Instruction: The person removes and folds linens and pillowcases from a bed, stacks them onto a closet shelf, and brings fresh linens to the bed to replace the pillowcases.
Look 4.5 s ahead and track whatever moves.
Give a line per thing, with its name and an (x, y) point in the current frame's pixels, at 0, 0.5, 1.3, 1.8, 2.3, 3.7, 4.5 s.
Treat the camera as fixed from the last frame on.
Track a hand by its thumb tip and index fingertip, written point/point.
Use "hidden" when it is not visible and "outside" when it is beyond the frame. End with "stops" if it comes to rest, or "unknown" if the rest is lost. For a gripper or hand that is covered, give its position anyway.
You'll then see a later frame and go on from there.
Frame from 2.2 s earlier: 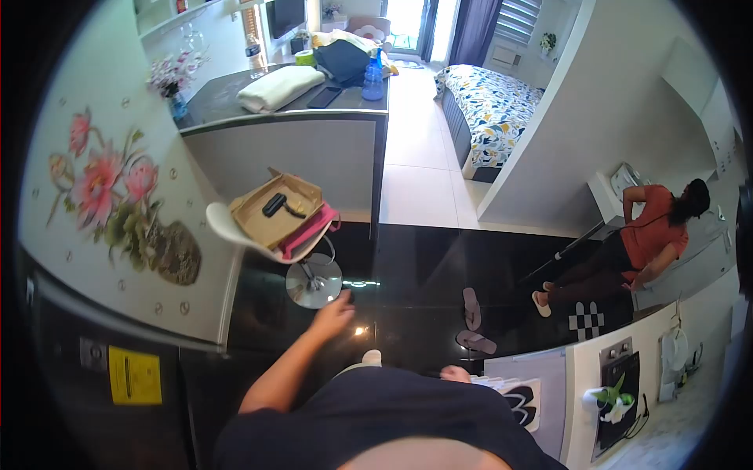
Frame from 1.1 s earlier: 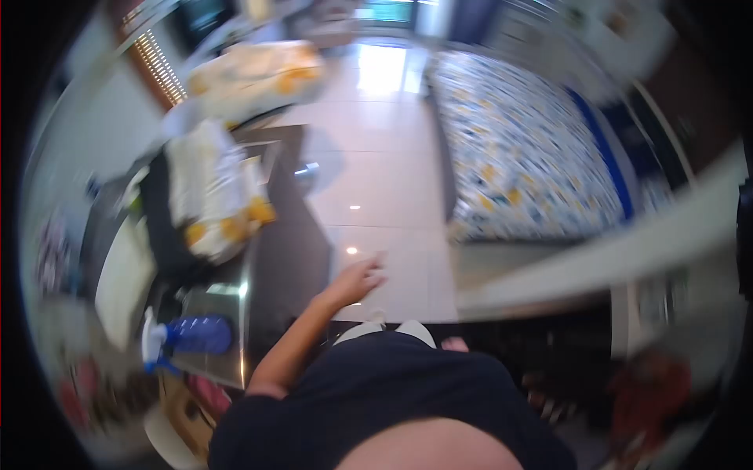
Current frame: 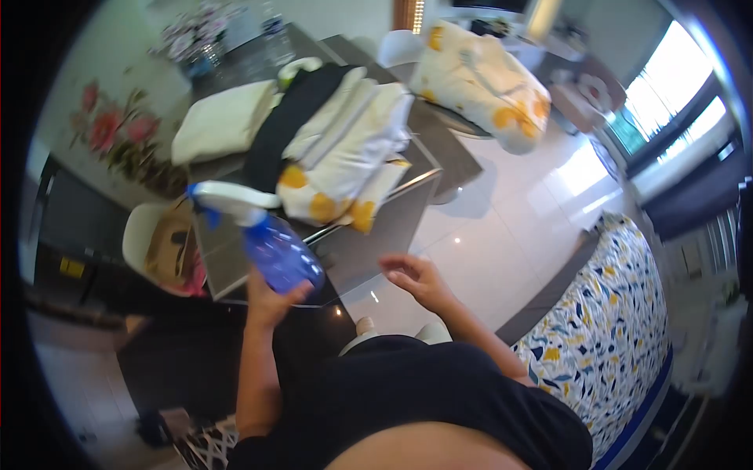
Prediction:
blue spray bottle: (271, 243) (629, 262) (645, 210) (654, 209) (670, 165) (660, 281) (652, 314)
blue and grey bed runner: (627, 429) (627, 429) (627, 429) (627, 429) (627, 429) (627, 429) (625, 398)
left hand: (311, 286)/(280, 235) (585, 290)/(589, 227) (639, 213)/(640, 213) (653, 204)/(653, 201) (659, 156)/(661, 168) (696, 245)/(694, 246) (693, 321)/(690, 324)
right hand: (393, 281)/(389, 261) (634, 253)/(638, 239) (662, 200)/(659, 202) (667, 204)/(666, 205) (679, 168)/(677, 167) (678, 289)/(677, 294) (662, 370)/(659, 371)

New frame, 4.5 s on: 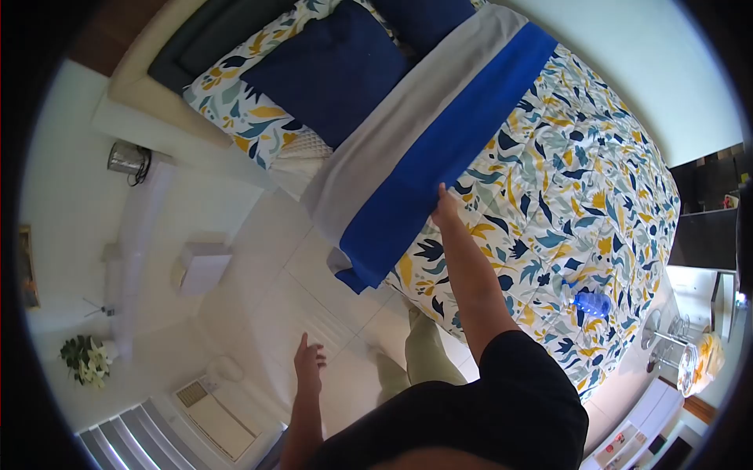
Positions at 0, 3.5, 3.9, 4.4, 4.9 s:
blue and grey bed runner: (418, 147) hidden (493, 403) (478, 359) (526, 249)

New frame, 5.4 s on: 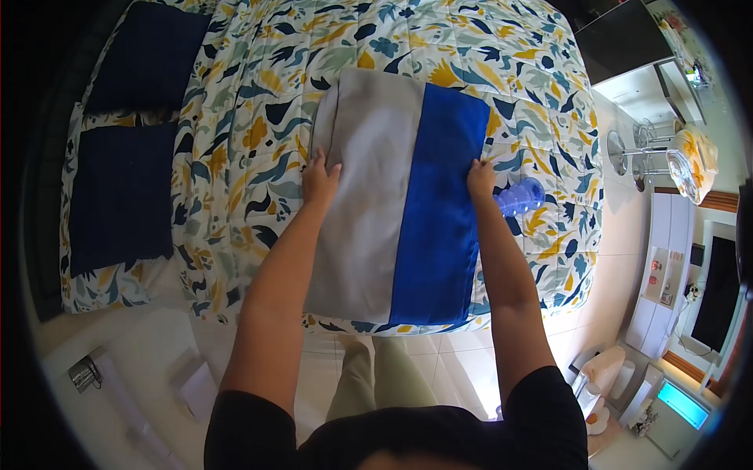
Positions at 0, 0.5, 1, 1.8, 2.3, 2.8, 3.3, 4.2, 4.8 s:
blue and grey bed runner: (402, 200) (390, 195) (394, 155) (373, 282) (369, 270) (368, 247) (362, 240) (304, 228) (308, 225)
left hand: (339, 166)/(321, 149) (316, 161)/(289, 152) (247, 119)/(227, 100) (297, 307)/(287, 280) (287, 289)/(273, 253) (292, 225)/(266, 204) (235, 174)/(217, 148) (279, 251)/(293, 247) (273, 258)/(251, 265)
right hand: (471, 160)/(481, 163) (462, 159)/(477, 162) (535, 119)/(512, 122) (454, 282)/(451, 272) (454, 260)/(452, 243) (431, 221)/(446, 213) (426, 329)/(407, 299) (319, 198)/(317, 170) (489, 223)/(479, 205)

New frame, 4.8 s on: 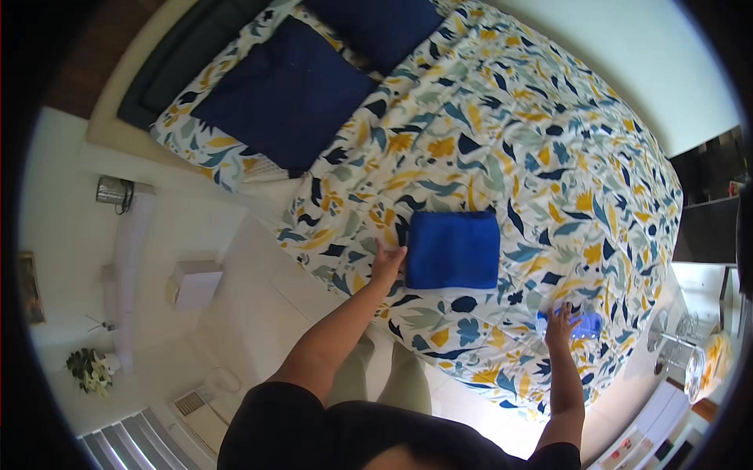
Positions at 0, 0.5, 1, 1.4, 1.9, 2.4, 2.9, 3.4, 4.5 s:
blue spray bottle: (573, 323) (538, 264) (422, 141) (410, 139) (397, 138) stops
navy pillowcase: (286, 96) (287, 95) (249, 90) (341, 186) (379, 233) (341, 235) (359, 236) (344, 232) (324, 260)
left hand: (402, 249)/(372, 239) (214, 118)/(195, 128) (172, 80)/(180, 72) (284, 281)/(293, 273) (285, 192)/(290, 194) (231, 215)/(231, 179) (205, 309)/(199, 302) (86, 265)/(65, 266) (194, 160)/(214, 151)
right hand: (553, 325)/(554, 308) (551, 240)/(582, 230) (410, 124)/(434, 95) (327, 159)/(350, 147) (398, 305)/(408, 297) (269, 228)/(276, 219) (211, 286)/(219, 290) (529, 215)/(537, 224) (312, 347)/(308, 310)

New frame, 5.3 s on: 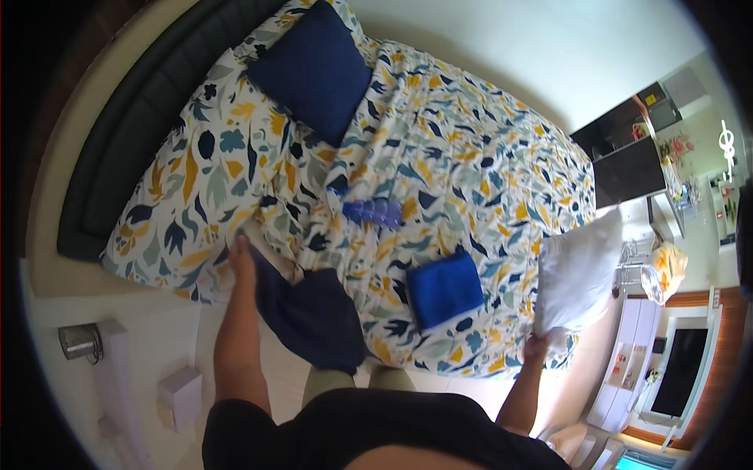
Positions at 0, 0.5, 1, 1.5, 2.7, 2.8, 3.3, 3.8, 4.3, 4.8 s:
navy pillowcase: (312, 315) (308, 307) (292, 298) (270, 267) stops
navy pillowcase: (313, 70) (313, 70) (345, 59) (348, 286) (325, 336) (334, 354) (309, 368) (393, 344) (372, 350) (342, 334)
white pillow insert: (576, 276) (533, 271) stops
left hand: (241, 237)/(238, 237) (273, 250)/(269, 248) (266, 242)/(258, 236) (285, 305)/(282, 295) (292, 395)/(276, 371) (349, 428)/(335, 407) (410, 430)/(419, 423) (394, 445)/(421, 457) (371, 421)/(376, 421) (208, 350)/(212, 330)
right hand: (544, 330)/(540, 321) (279, 84)/(270, 64) (339, 40)/(326, 24) (346, 293)/(354, 256) (431, 331)/(430, 321) (412, 391)/(411, 376) (424, 418)/(425, 414) (490, 367)/(493, 366) (408, 410)/(395, 397) (392, 420)/(390, 401)

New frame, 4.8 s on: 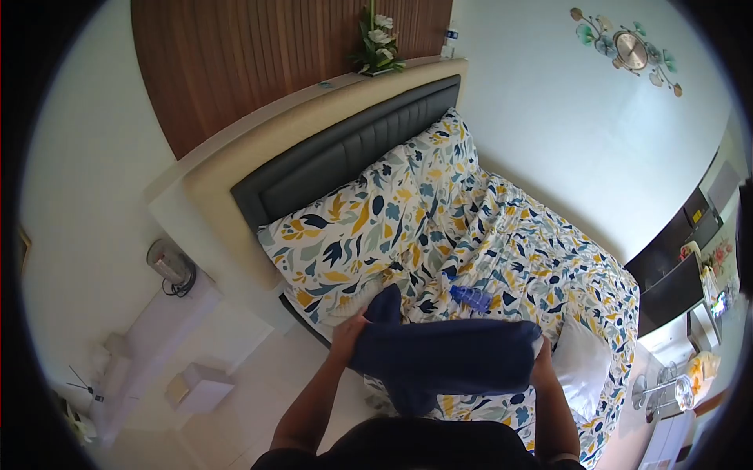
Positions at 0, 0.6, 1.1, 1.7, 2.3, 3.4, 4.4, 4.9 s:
navy pillowcase: (445, 356) (442, 362) (312, 256) (317, 234) (323, 236) (323, 245) (395, 291) (464, 414)
white pillow insert: (538, 345) (576, 323) (556, 336) hidden hidden (566, 338) stops
small teal packet: (326, 83) (326, 83) (326, 83) (326, 83) (327, 91) (350, 71) (496, 231) (559, 366)
left hand: (361, 320)/(364, 313) (310, 299)/(307, 304) (333, 203)/(334, 207) (330, 206)/(334, 208) (333, 211)/(336, 215) (333, 212)/(338, 214) (463, 250)/(470, 233) (527, 377)/(540, 354)
right hand: (509, 352)/(512, 336) (628, 349)/(625, 341) (502, 317)/(500, 320) (333, 80)/(341, 81) (333, 91)/(338, 88) (352, 74)/(355, 75) (500, 253)/(499, 250) (557, 389)/(550, 383)

